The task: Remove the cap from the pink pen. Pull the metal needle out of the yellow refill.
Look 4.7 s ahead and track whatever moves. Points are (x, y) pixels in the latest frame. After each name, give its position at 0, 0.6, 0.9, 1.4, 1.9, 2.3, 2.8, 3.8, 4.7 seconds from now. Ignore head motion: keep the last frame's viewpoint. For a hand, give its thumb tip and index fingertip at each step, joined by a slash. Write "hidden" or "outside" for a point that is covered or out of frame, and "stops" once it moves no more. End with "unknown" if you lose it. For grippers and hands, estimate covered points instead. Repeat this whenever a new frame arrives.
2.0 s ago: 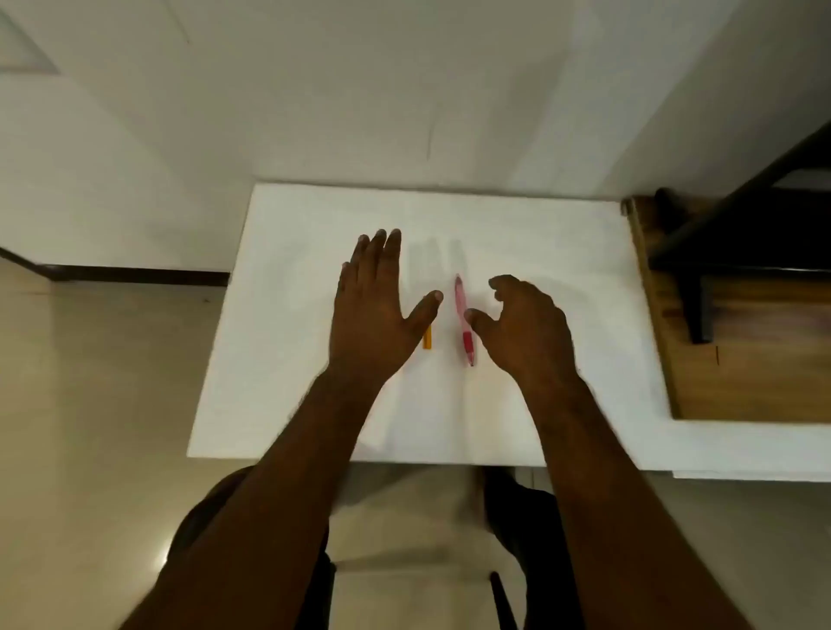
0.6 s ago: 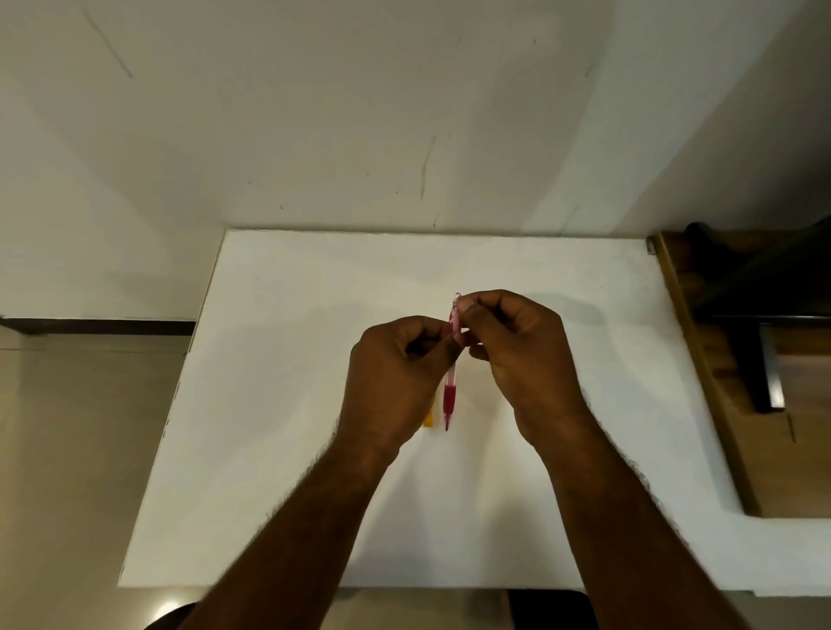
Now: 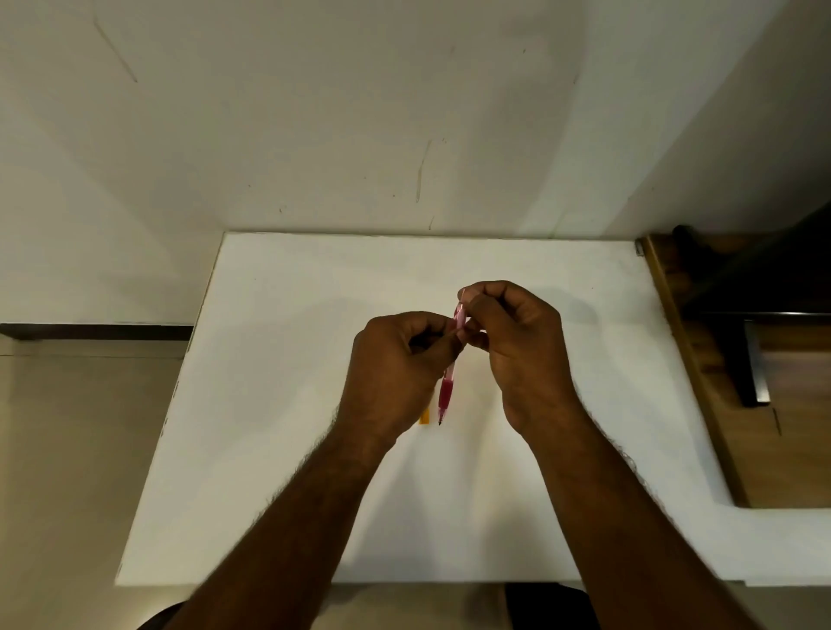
pink mechanical pencil: (451, 365) (445, 378) (444, 381) (450, 390) (450, 400) (449, 395) (464, 389) stops
yellow lead refill tube: (425, 416) (425, 416) (425, 416) (425, 416) (425, 416) (425, 416) (423, 395) (400, 356) (400, 342)
small translucent pink cap: (462, 300) (475, 333) (480, 346) stops
small gray eraser plug: hidden (456, 315) (457, 320) (464, 329) (484, 337) (500, 343) (500, 343) hidden hidden
left hand: (457, 327)/(460, 330) (456, 342)/(454, 347) (453, 345)/(452, 353) (462, 351)/(457, 356) (467, 365)/(461, 375) (458, 356)/(453, 367) (438, 351)/(407, 363) (415, 359)/(399, 359) (429, 347)/(422, 338)
right hand: (472, 299)/(460, 298) (485, 336)/(492, 351) (497, 298)/(493, 309) (470, 322)/(463, 326) (503, 334)/(512, 351) (470, 361)/(477, 375) (447, 384)/(467, 386) (445, 338)/(446, 329) (439, 336)/(429, 326)

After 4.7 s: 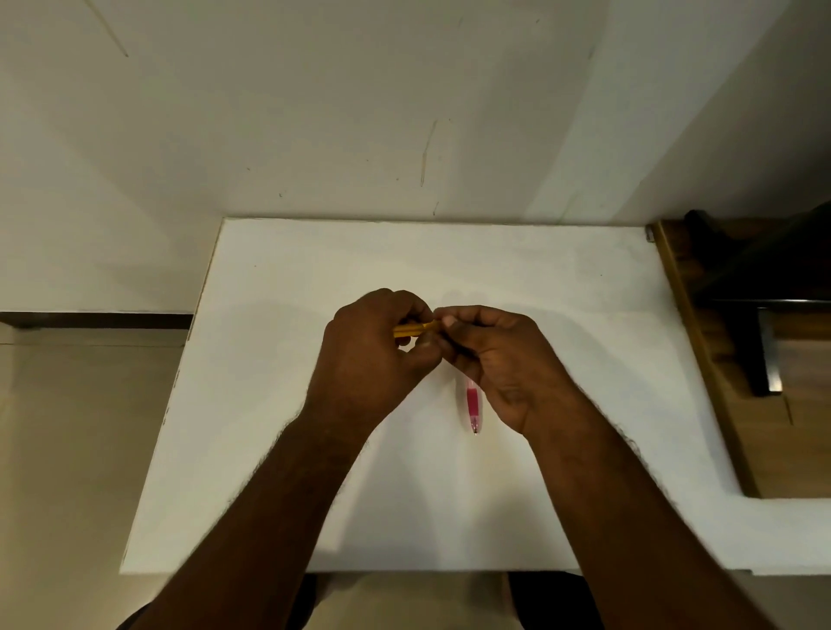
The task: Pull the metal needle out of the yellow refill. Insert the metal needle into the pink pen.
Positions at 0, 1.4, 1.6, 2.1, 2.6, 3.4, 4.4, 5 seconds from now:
pink mechanical pencil: (471, 387) (471, 387) (471, 387) (471, 387) (471, 387) (471, 387) (448, 322) (444, 318)
thin needle-like pencil lead: hidden (456, 310) (453, 305) (469, 294) (468, 298) (470, 298) (511, 278) (506, 274)
left hand: (437, 335)/(430, 326) (437, 322)/(435, 311) (434, 319)/(432, 305) (417, 340)/(412, 331) (428, 341)/(414, 313) (456, 307)/(450, 314) (449, 328)/(443, 319) (437, 322)/(441, 311)
right hand: (447, 323)/(437, 313) (467, 300)/(473, 288) (465, 293)/(474, 281) (497, 280)/(508, 267) (495, 284)/(511, 271) (473, 295)/(468, 301) (518, 268)/(504, 275) (520, 259)/(510, 267)

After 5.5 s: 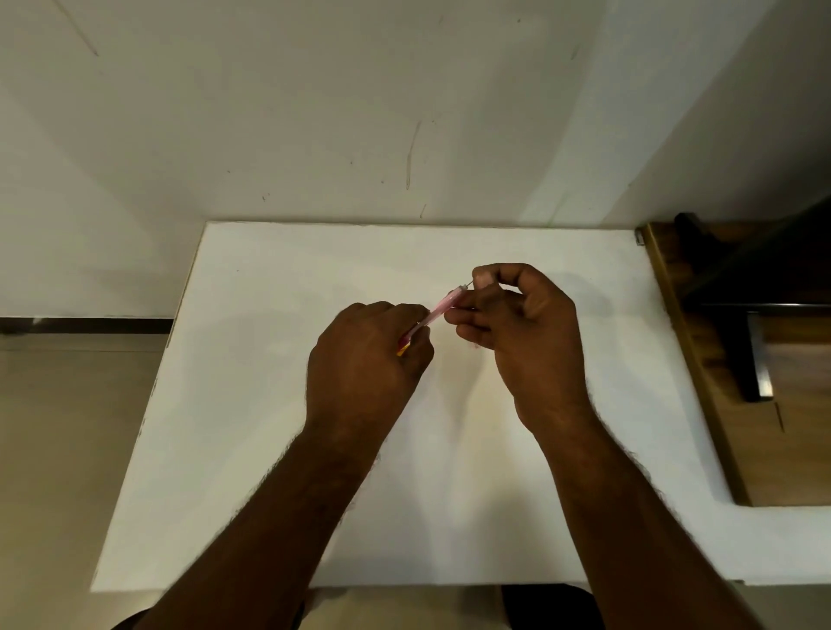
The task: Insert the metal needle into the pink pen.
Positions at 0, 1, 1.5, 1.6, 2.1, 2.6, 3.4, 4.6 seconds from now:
pink mechanical pencil: (425, 322) (428, 319) (434, 323) (433, 323) (429, 326) (433, 323) (431, 324) (457, 334)
small translucent pink cap: (474, 341) (474, 341) (474, 341) (474, 341) (474, 341) (475, 319) (475, 282) (465, 269)
left hand: (420, 327)/(424, 323) (425, 324)/(427, 321) (431, 328)/(431, 327) (431, 328)/(433, 326) (425, 332)/(428, 329) (426, 327)/(426, 333) (426, 329)/(422, 337) (441, 333)/(451, 334)
right hand: (484, 272)/(475, 278) (489, 320)/(490, 324) (485, 286)/(476, 279) (484, 285)/(476, 279) (479, 291)/(469, 287) (476, 328)/(477, 314) (488, 281)/(482, 272) (458, 305)/(473, 288)

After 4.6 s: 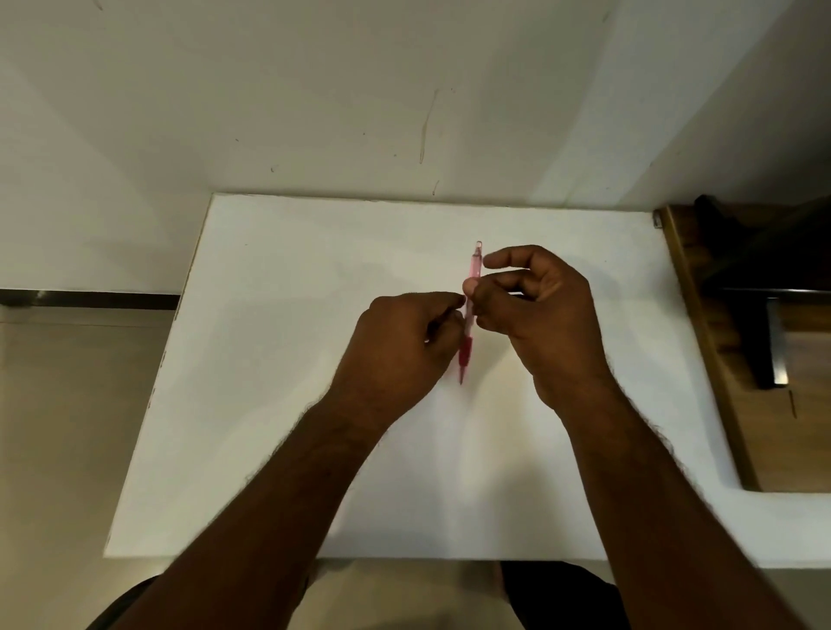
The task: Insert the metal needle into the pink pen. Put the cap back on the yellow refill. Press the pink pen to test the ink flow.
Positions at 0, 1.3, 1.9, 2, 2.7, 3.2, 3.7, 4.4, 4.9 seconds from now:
pink mechanical pencil: (469, 313) (485, 354) (485, 354) (485, 354) (485, 354) (482, 349) (517, 273) (520, 281) (528, 287)
yellow lead refill tube: hidden (404, 335) (416, 317) (423, 313) (426, 316) (412, 351) (413, 361) stops
small translucent pink cap: (479, 247) (476, 293) hidden hidden hidden (473, 293) (556, 213) (574, 228) (586, 238)
small orange cap: hidden hidden (461, 300) (461, 296) (452, 301) (410, 318) stops
left hand: (453, 311)/(463, 313) (397, 317)/(386, 304) (424, 320)/(418, 317) (429, 316)/(426, 312) (434, 317)/(426, 314) (425, 335)/(399, 344) (420, 308)/(397, 312) (421, 309)/(408, 308) (426, 303)/(414, 295)
right hand: (470, 284)/(486, 266) (409, 346)/(415, 348) (464, 303)/(469, 291) (465, 297)/(470, 287) (463, 302)/(458, 290) (466, 329)/(480, 305) (536, 237)/(501, 245) (547, 230)/(516, 274) (588, 228)/(540, 271)

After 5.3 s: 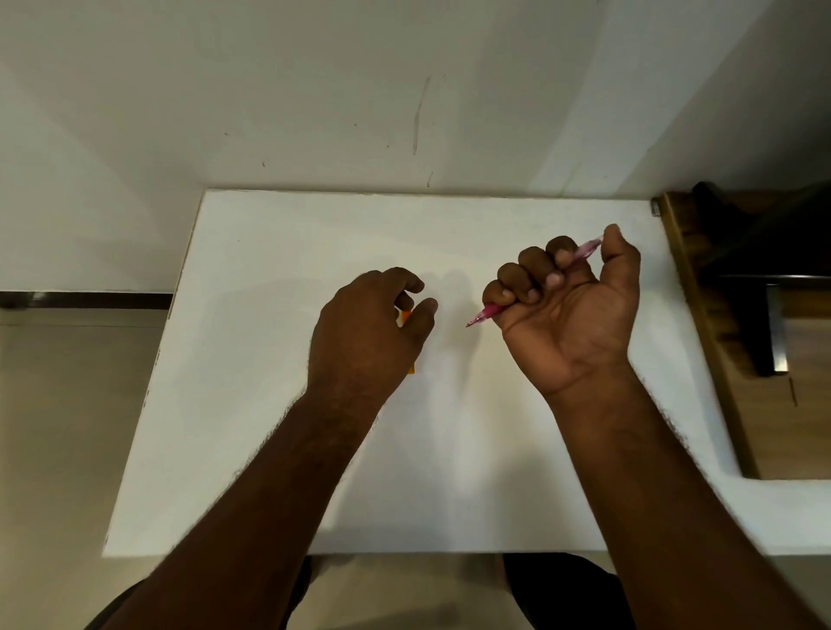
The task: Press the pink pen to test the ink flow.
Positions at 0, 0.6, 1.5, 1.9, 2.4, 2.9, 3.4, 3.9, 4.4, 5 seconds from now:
left hand: (431, 296)/(418, 285) (429, 296)/(418, 284) (430, 295)/(421, 287) (431, 296)/(421, 289) (431, 298)/(421, 291) (431, 299)/(421, 293) (433, 300)/(423, 293) (426, 299)/(416, 295) (453, 325)/(421, 296) (461, 325)/(424, 298)

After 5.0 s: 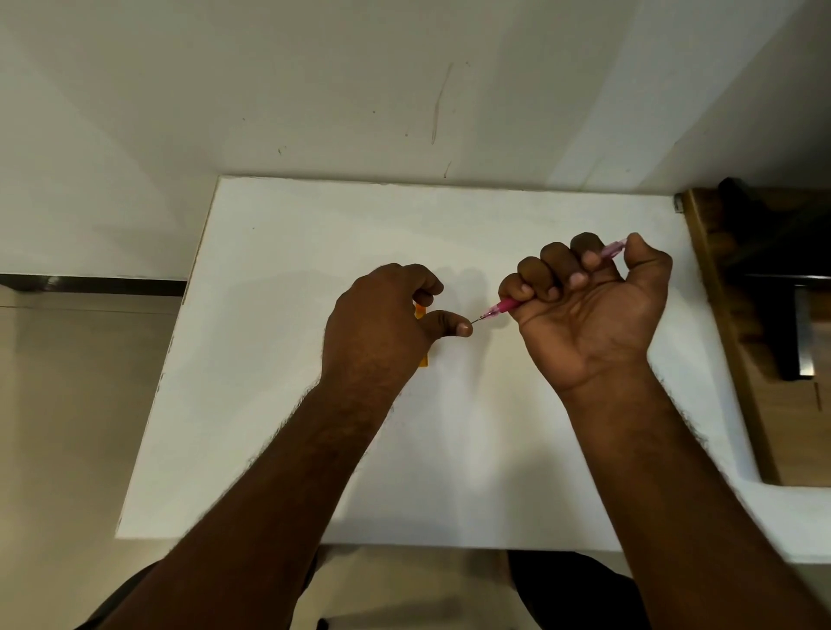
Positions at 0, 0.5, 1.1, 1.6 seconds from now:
pink mechanical pencil: (552, 279) (556, 279) (496, 300) (486, 337)
small translucent pink cap: (622, 244) (626, 244) (499, 233) (479, 278)
left hand: (476, 317)/(438, 290) (443, 312)/(432, 294) (424, 330)/(424, 305) (425, 324)/(423, 298)
right hand: (616, 237)/(585, 267) (622, 237)/(590, 267) (490, 277)/(504, 260) (469, 310)/(492, 309)

